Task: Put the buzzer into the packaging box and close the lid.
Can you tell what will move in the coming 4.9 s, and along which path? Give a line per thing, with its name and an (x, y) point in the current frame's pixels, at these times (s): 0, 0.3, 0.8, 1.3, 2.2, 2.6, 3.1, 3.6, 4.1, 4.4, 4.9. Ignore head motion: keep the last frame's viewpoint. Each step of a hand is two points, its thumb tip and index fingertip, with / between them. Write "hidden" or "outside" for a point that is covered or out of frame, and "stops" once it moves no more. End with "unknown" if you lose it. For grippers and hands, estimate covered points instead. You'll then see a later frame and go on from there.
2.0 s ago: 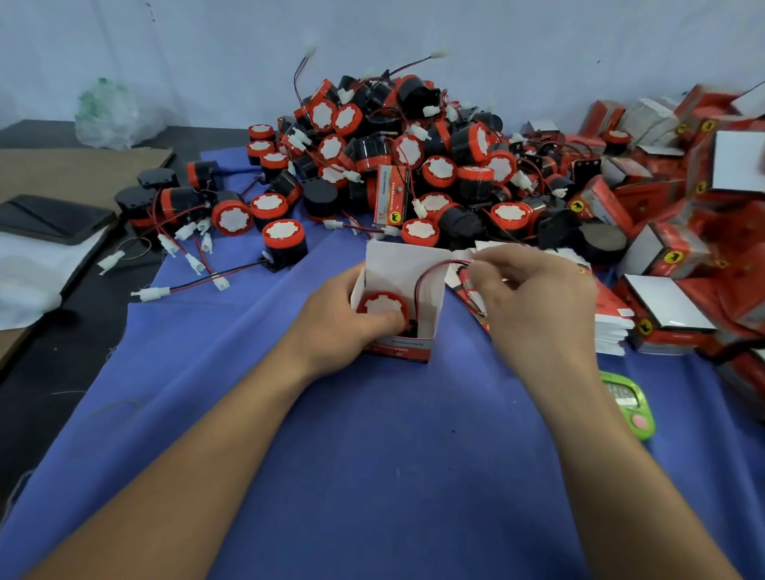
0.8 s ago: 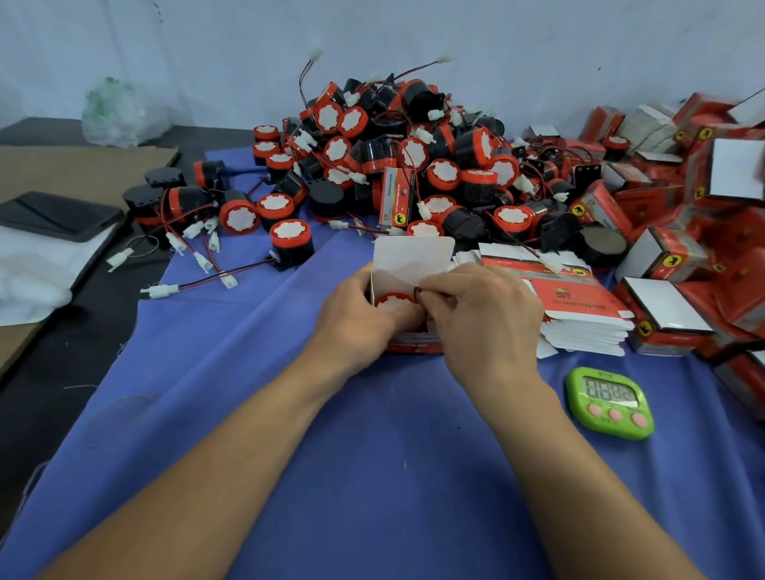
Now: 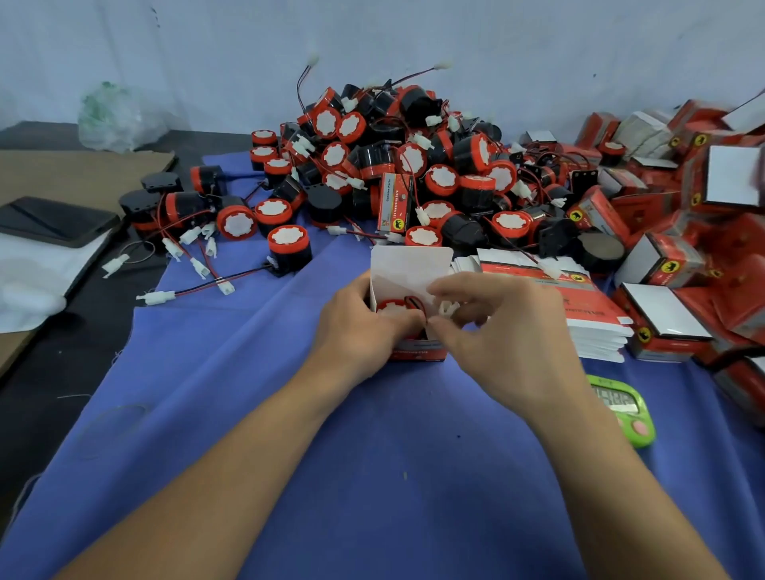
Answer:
red cardboard packaging box: (411, 313) (407, 313) (415, 315) (413, 307) (412, 314) (413, 321) (415, 325) (415, 335) (414, 335) (416, 339) (411, 336)
red and black wired buzzer: (397, 311) (395, 313) (403, 320) (402, 313) (399, 313) (396, 310) (401, 328) hidden hidden hidden hidden
left hand: (422, 311)/(411, 286) (425, 309)/(415, 282) (405, 338)/(416, 293) (421, 309)/(413, 272) (427, 300)/(395, 266) (420, 320)/(422, 281) (401, 300)/(413, 287) (376, 330)/(408, 320) (399, 354)/(417, 310) (402, 355)/(418, 303) (407, 328)/(412, 293)
right hand: (432, 318)/(424, 289) (420, 289)/(413, 264) (459, 321)/(439, 321) (436, 332)/(429, 332) (427, 292)/(417, 312) (419, 299)/(409, 295) (428, 308)/(419, 294) (453, 326)/(422, 316) (424, 350)/(414, 317) (429, 341)/(416, 316) (430, 317)/(409, 297)

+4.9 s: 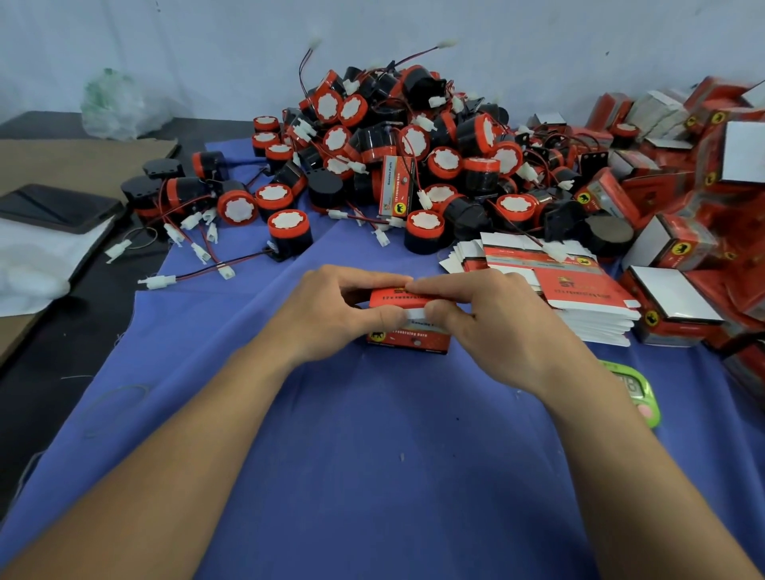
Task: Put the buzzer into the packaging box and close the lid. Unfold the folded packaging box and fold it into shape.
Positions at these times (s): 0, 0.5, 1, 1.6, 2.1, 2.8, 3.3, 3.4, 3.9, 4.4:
red cardboard packaging box: (410, 319) (405, 308) (408, 309) (417, 307) (418, 308) (425, 313) (422, 322) (430, 329) hidden hidden
red cardboard packaging box: (555, 273) (555, 273) (555, 273) (555, 273) (555, 273) (555, 273) (555, 273) (555, 273) (545, 271) (506, 249)
left hand: (406, 311)/(411, 276) (411, 320)/(409, 270) (404, 299)/(420, 275) (398, 328)/(421, 292) (419, 293)/(417, 264) (440, 300)/(434, 284) (409, 268)/(409, 255) (372, 247)/(392, 246) (391, 272)/(403, 257) (394, 307)/(400, 255)
right hand: (430, 300)/(409, 280) (429, 301)/(408, 279) (436, 303)/(419, 284) (440, 305)/(428, 297) (441, 297)/(437, 268) (434, 307)/(425, 275) (424, 358)/(424, 296) (440, 359)/(432, 297) (507, 299)/(528, 267) (540, 256)/(507, 241)

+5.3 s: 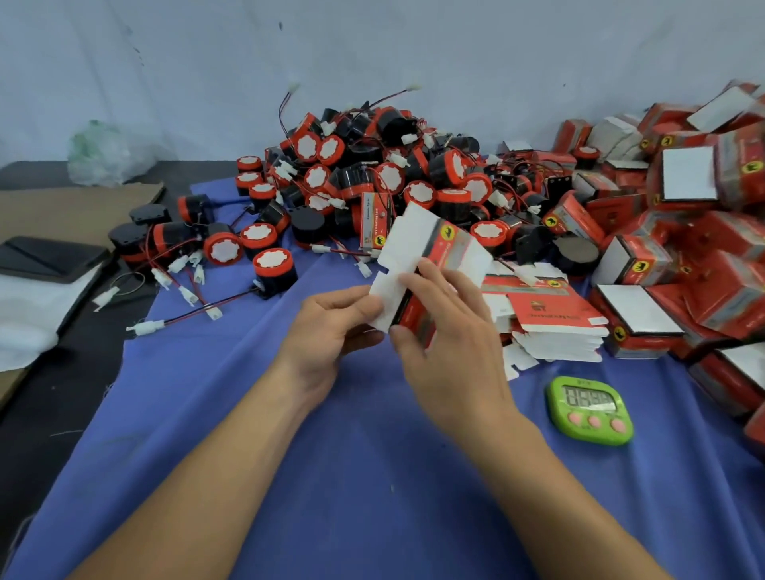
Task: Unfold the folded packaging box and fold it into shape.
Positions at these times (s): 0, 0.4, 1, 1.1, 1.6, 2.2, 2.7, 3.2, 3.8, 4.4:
red cardboard packaging box: (430, 273) (426, 281) (402, 303) (402, 306) (391, 307) (405, 317) (396, 324) (401, 322) (418, 331) (410, 339)
left hand: (383, 300)/(395, 294) (385, 326)/(407, 304) (392, 318)/(400, 296) (390, 321)/(403, 288) (371, 333)/(374, 263) (396, 299)/(380, 284) (378, 308)/(389, 286) (370, 281)/(391, 278) (404, 319)/(415, 292) (393, 323)/(412, 312)
right hand: (402, 327)/(407, 276) (398, 339)/(398, 293) (383, 363)/(380, 310) (380, 368)/(382, 321) (416, 328)/(429, 305) (435, 311)/(439, 290) (436, 300)/(424, 294) (429, 303)/(410, 299) (436, 308)/(433, 295) (432, 327)/(416, 322)

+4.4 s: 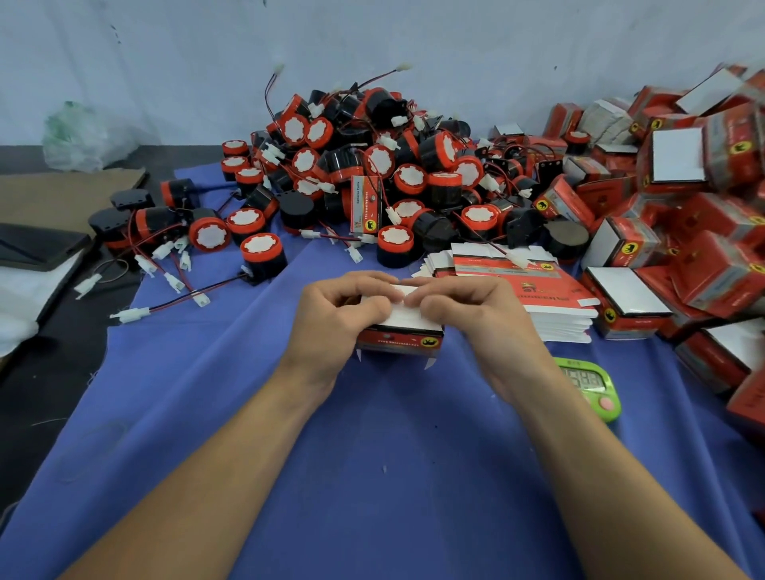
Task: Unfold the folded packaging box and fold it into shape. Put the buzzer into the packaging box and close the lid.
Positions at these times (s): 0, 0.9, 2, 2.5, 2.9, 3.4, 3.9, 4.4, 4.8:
red cardboard packaging box: (402, 321) (412, 287) (358, 284) (373, 284) (391, 280) (387, 290) (393, 299) stops
red and black wired buzzer: (396, 245) (396, 245) hidden (520, 150) (365, 281) (361, 301) (374, 303) stops
left hand: (384, 306)/(403, 294) (364, 267)/(376, 244) (354, 330)/(340, 278) (365, 326)/(355, 279) (388, 315)/(384, 285) (375, 338)/(387, 284) (398, 329)/(389, 286) (404, 326)/(386, 282) (414, 324)/(393, 273)
right hand: (423, 308)/(408, 303) (426, 301)/(423, 249) (402, 261)/(396, 248) (521, 144)/(540, 120) (342, 297)/(375, 272) (376, 311)/(376, 311) (410, 203)/(407, 220) (448, 238)/(441, 243) (419, 266)/(412, 268)

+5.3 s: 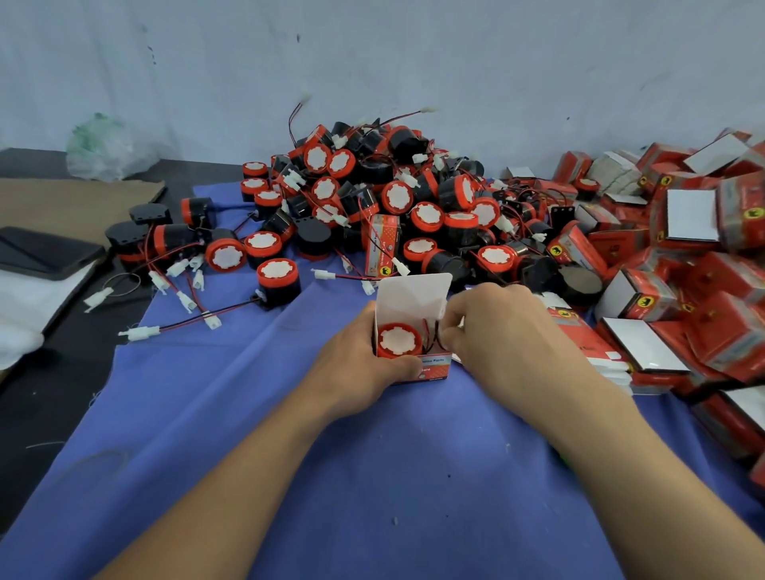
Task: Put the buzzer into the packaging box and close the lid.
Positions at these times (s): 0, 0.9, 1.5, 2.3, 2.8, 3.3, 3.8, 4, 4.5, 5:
right hand: (462, 329)/(451, 336) (453, 334)/(439, 326) (440, 317)/(427, 329) (419, 321)/(411, 322) (446, 339)/(438, 343) (439, 327)/(434, 326) (434, 308)/(440, 298) (434, 299)/(441, 295) (439, 296)/(435, 301) (411, 316)/(417, 323)

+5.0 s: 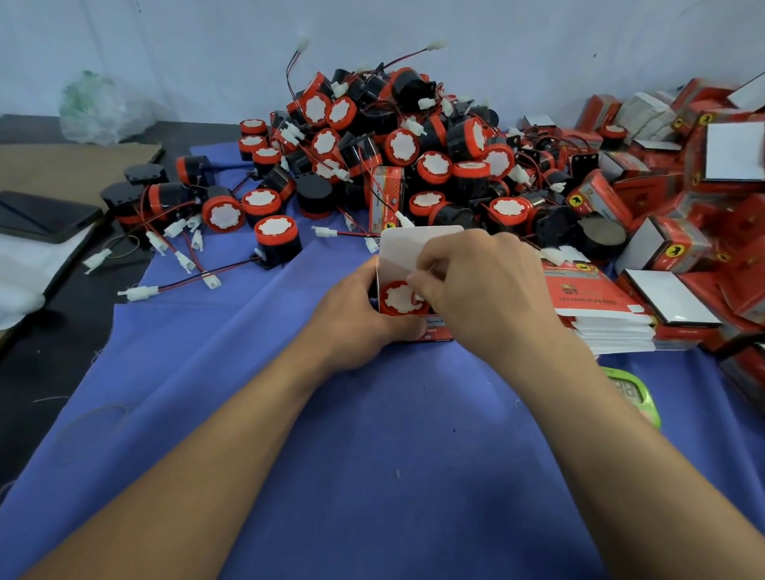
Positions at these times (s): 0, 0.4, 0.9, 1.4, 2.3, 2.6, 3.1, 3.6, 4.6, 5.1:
red cardboard packaging box: (415, 292) (415, 292) (413, 294) (412, 294) (419, 301) (417, 301) (418, 305) (408, 305) (421, 306) (415, 305)
red and black wired buzzer: (403, 299) (405, 298) (405, 300) (402, 301) (411, 311) (414, 308) (411, 309) (414, 309) (422, 310) (417, 316)
left hand: (424, 330)/(415, 273) (429, 329)/(415, 273) (427, 329)/(416, 268) (381, 265)/(406, 248) (422, 293)/(419, 267) (415, 295)/(416, 273) (413, 302)/(419, 283) (424, 296)/(416, 290) (426, 306)/(423, 278) (425, 303)/(417, 277)
right hand: (414, 268)/(421, 275) (454, 269)/(442, 257) (456, 286)/(448, 296) (436, 303)/(437, 301) (432, 278)/(422, 275) (427, 272)/(416, 267) (427, 257)/(418, 290) (401, 236)/(432, 262) (450, 287)/(455, 293) (449, 304)/(439, 271)

